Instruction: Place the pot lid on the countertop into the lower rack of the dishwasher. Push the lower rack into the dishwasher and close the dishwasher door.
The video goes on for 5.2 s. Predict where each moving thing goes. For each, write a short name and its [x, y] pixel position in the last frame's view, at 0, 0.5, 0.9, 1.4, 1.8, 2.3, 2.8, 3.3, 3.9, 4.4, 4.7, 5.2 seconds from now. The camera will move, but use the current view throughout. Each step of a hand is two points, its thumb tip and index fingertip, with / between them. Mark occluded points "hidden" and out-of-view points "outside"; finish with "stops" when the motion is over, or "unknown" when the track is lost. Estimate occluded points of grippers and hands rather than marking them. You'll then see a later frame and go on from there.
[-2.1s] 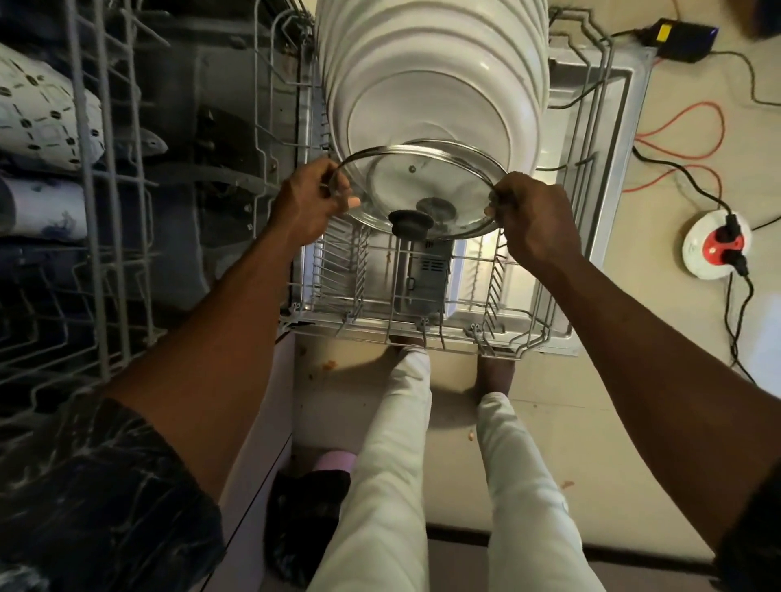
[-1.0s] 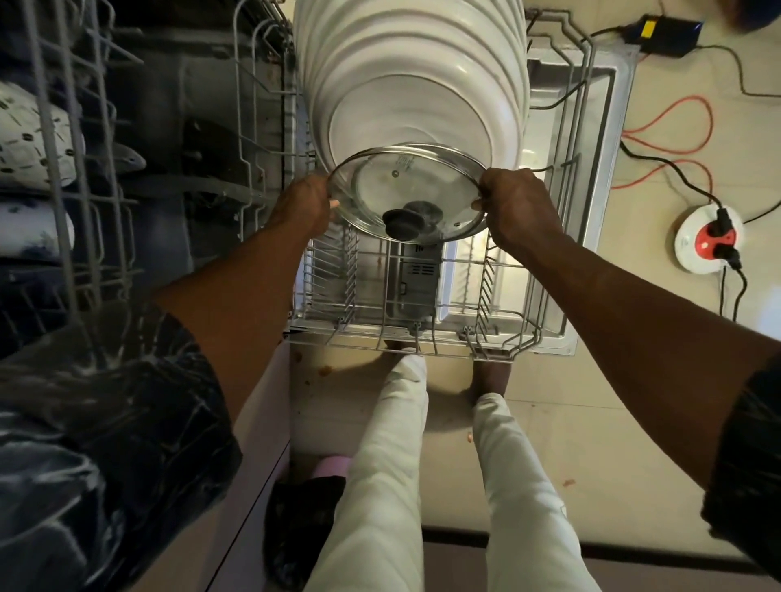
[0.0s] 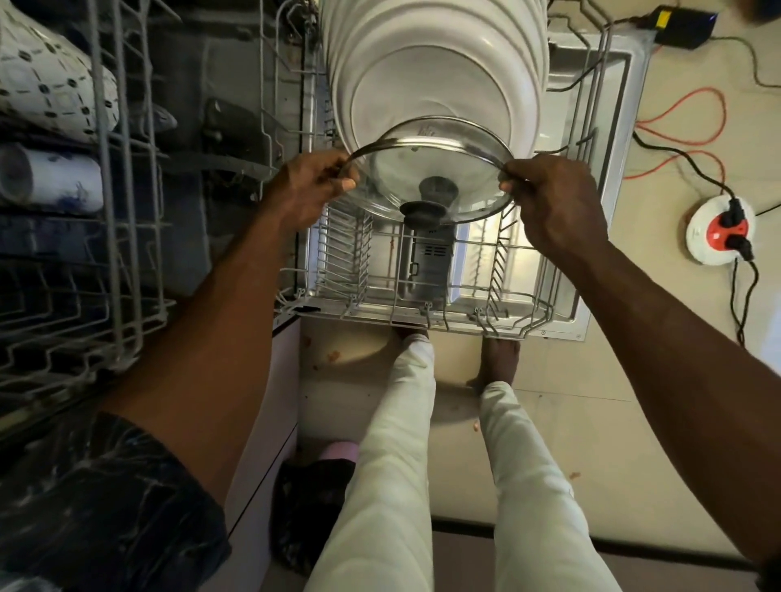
left hand: [352, 187]/[359, 180] [350, 184]/[358, 179] [364, 165]/[360, 156] [365, 166]/[356, 148] [349, 185]/[327, 158] [500, 383]/[454, 332] outside/[746, 413] outside/[699, 219] [663, 405]/[525, 395] outside/[754, 407] outside/[710, 398] [662, 229]/[601, 252]
right hand: [508, 177]/[502, 181] [500, 194]/[482, 197] [508, 179]/[490, 178] [491, 180]/[496, 185] [494, 212]/[492, 216] [729, 395]/[707, 387] outside outside outside outside outside [673, 139]/[639, 119]

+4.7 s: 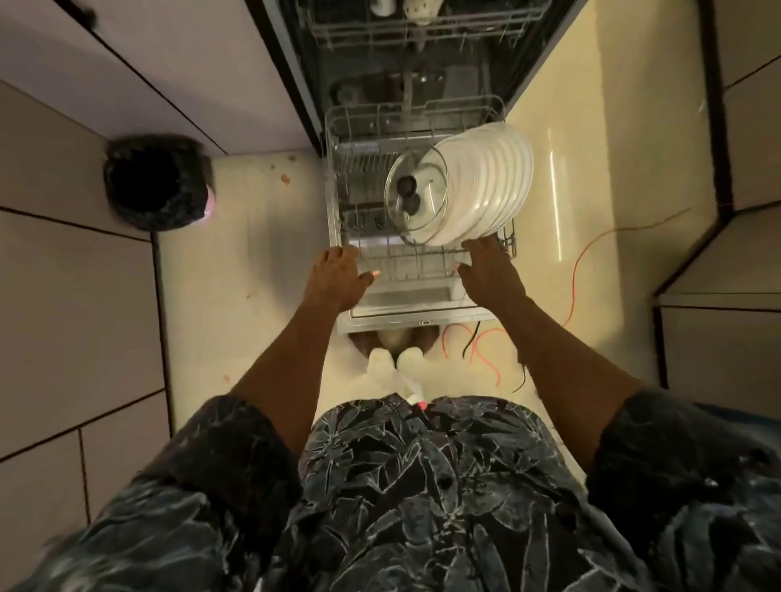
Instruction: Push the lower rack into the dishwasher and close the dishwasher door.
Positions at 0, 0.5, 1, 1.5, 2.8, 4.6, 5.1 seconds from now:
lower wire dishwasher rack: [419, 189] [419, 189] [422, 196] [418, 170] [411, 80] hidden hidden
left hand: [375, 272]/[354, 254] [413, 293]/[397, 279] [418, 277]/[418, 275] [412, 244]/[414, 245] [404, 116]/[399, 130] [396, 314]/[398, 326] [397, 311]/[399, 313]
right hand: [460, 271]/[469, 252] [452, 284]/[460, 276] [450, 270]/[446, 269] [453, 240]/[447, 240] [440, 114]/[435, 101] [443, 304]/[444, 313] [441, 302]/[440, 311]

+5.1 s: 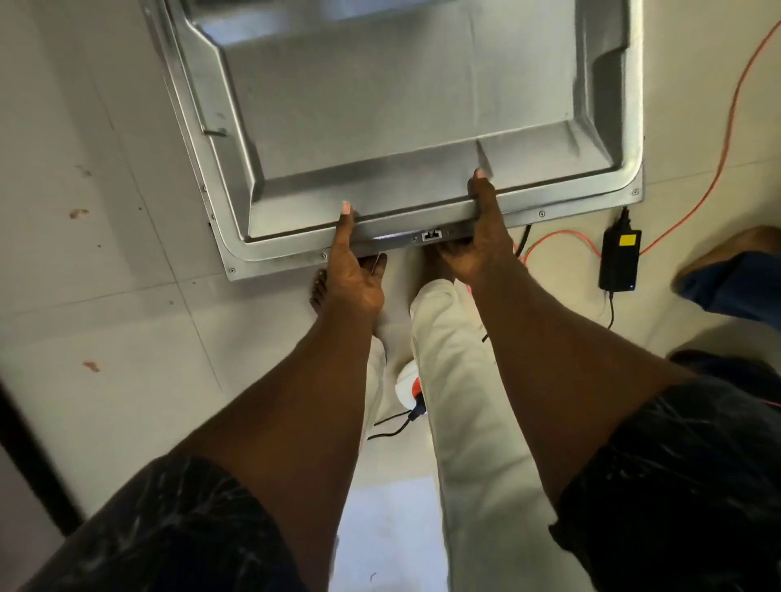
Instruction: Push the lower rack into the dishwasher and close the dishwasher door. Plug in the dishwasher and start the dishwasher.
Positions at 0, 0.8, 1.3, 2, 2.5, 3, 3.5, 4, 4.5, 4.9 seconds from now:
stainless steel dishwasher door: [409, 73] outside hidden hidden hidden hidden hidden hidden hidden hidden

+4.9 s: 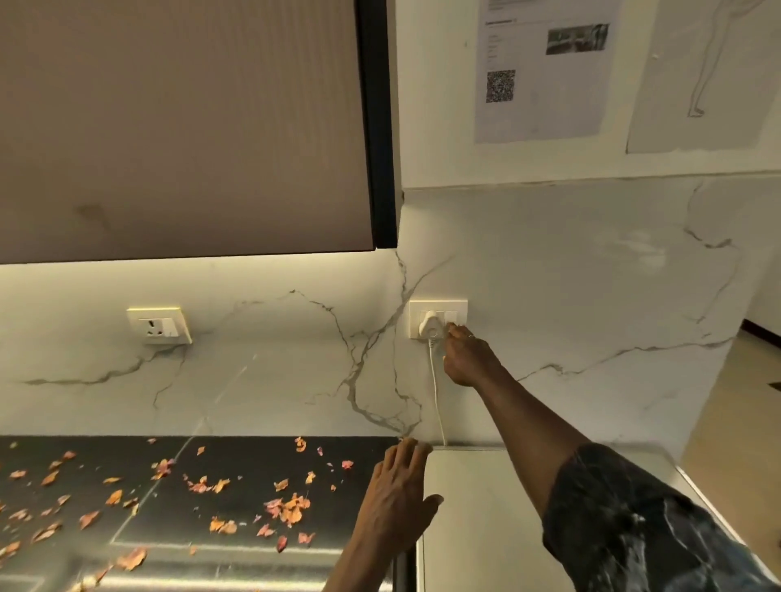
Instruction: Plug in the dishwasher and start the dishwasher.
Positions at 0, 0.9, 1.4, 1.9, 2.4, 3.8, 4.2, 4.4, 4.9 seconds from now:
left hand: [443, 491]/[433, 440] [432, 487]/[422, 442] [424, 512]/[416, 462] [410, 584]/[409, 547] outside outside outside outside outside
right hand: [453, 353]/[450, 328] [449, 346]/[451, 328] [459, 348]/[454, 328] [442, 439]/[438, 434] outside outside outside outside outside

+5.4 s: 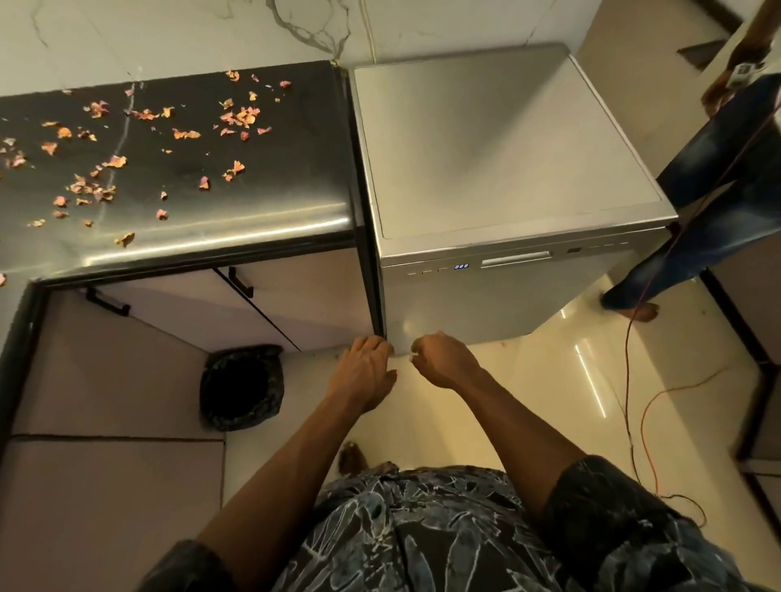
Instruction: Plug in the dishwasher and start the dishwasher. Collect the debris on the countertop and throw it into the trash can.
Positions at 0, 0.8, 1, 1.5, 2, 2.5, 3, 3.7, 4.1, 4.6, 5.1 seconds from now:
handful of dried petals: hidden hidden hidden hidden hidden hidden hidden [197, 174] [168, 184] [152, 172] [153, 170]
left hand: [397, 367]/[392, 344] [468, 408]/[442, 375] [461, 410]/[434, 380] [427, 401]/[404, 384] [294, 377]/[271, 359] [196, 339]/[178, 327] [169, 257]/[170, 254] [156, 178]/[198, 190] [164, 167]/[170, 168] [153, 152]/[160, 154] [156, 156]/[158, 151]
right hand: [414, 355]/[417, 352] [511, 378]/[516, 341] [514, 381]/[516, 350] [482, 376]/[481, 351] [348, 331]/[344, 310] [270, 289]/[269, 276] [240, 192]/[239, 176] [210, 173]/[197, 169] [223, 165]/[223, 154] [187, 149]/[179, 147] [203, 187]/[203, 173]

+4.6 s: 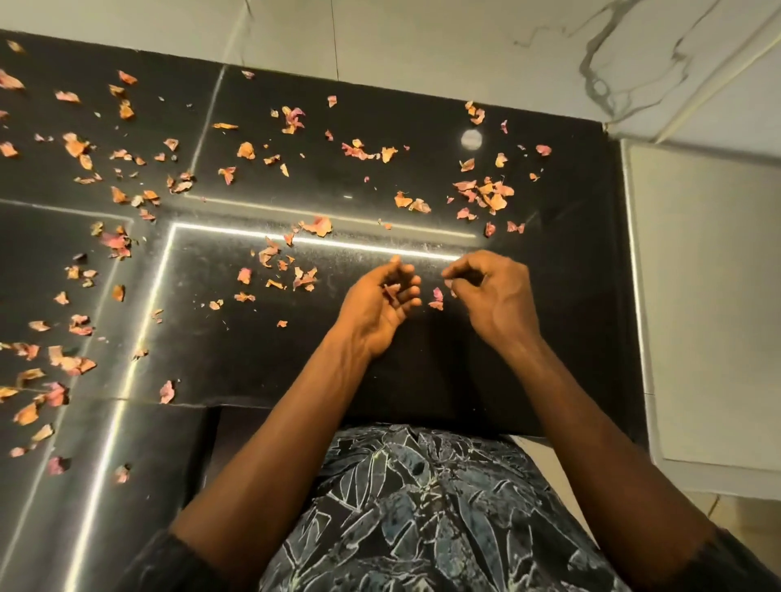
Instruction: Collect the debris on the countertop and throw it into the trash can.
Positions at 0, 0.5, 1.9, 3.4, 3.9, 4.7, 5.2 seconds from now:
handful of dried petals: [393, 293] [388, 281] [435, 280] [407, 278] [392, 268] [389, 271] [347, 301]
left hand: [398, 260]/[414, 272] [391, 255]/[406, 260] [445, 258]/[460, 255] [413, 248]/[430, 255] [396, 246]/[409, 252] [392, 244]/[405, 251] [347, 271]/[360, 279]
right hand: [456, 280]/[446, 275] [439, 312]/[440, 288] [451, 257]/[444, 243] [454, 243]/[444, 243] [427, 206]/[421, 195] [435, 204]/[429, 191] [391, 244]/[384, 253]

